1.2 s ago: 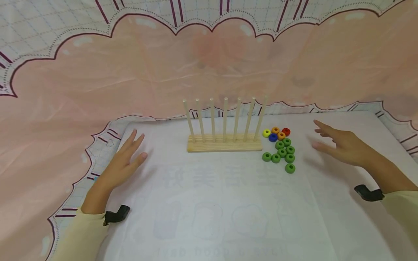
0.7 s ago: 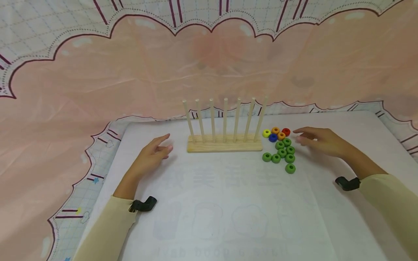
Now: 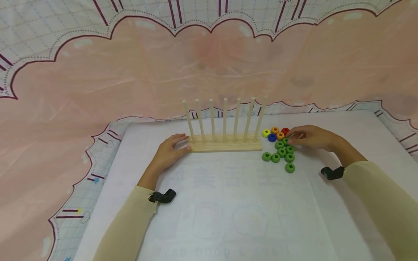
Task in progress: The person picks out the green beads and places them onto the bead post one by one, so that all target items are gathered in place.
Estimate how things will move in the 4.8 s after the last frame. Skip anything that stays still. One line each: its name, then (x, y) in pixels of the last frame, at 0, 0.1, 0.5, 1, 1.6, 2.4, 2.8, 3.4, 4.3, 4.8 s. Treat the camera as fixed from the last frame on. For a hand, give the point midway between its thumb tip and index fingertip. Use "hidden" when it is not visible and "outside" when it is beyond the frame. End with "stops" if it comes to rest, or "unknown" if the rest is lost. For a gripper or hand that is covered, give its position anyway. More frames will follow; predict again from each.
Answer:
green wooden bead: (286, 142) (286, 142) (286, 142) (286, 141) (289, 138) (290, 126) (284, 117) (276, 97) (245, 93) (239, 96)
right hand: (280, 140) (280, 141) (279, 141) (280, 140) (283, 138) (286, 126) (281, 117) (273, 97) (241, 92) (234, 95)

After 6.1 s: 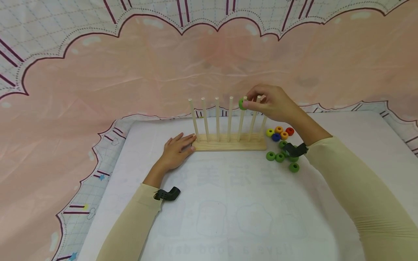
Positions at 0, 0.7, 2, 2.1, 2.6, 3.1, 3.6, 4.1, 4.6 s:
green wooden bead: (243, 104) (238, 139) stops
right hand: (240, 104) (240, 103) (276, 115) (281, 120) (291, 137) (290, 146) stops

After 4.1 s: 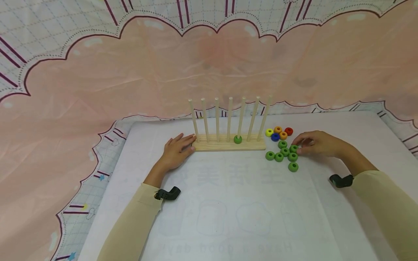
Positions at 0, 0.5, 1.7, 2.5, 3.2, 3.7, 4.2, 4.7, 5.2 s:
green wooden bead: (294, 149) (295, 147) (290, 130) (285, 113) (264, 95) (249, 93) (243, 97) (242, 98) (242, 100)
right hand: (288, 149) (290, 147) (286, 131) (281, 113) (261, 94) (246, 92) (240, 96) (239, 98) (239, 101)

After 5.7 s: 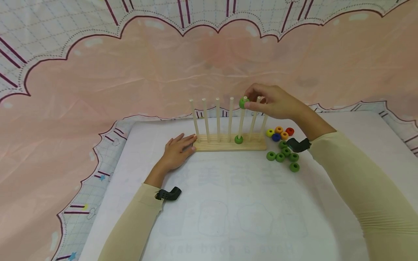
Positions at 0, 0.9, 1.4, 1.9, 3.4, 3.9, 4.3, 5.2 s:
green wooden bead: (244, 104) (243, 105) (240, 135) stops
right hand: (240, 104) (240, 105) (240, 105) (239, 103) (284, 144) (288, 156) stops

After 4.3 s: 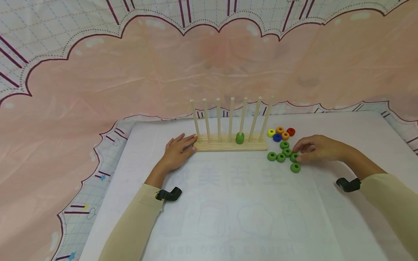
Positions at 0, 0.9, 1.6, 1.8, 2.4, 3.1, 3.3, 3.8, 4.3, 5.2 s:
green wooden bead: (295, 157) (295, 157) (296, 152) (295, 149) (289, 138) (287, 122) (286, 116) (281, 103) (269, 95) (248, 93)
right hand: (289, 157) (289, 158) (290, 153) (289, 150) (285, 138) (281, 122) (281, 116) (277, 103) (264, 93) (244, 93)

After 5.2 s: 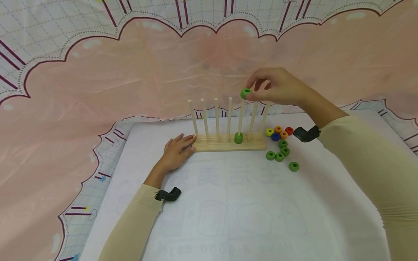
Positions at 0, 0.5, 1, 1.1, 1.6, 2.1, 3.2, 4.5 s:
green wooden bead: (246, 94) (243, 99) (242, 103) (242, 103) (242, 103) (241, 103) (239, 131) (239, 131)
right hand: (242, 94) (238, 99) (238, 104) (238, 104) (238, 103) (238, 103) (257, 106) (283, 138)

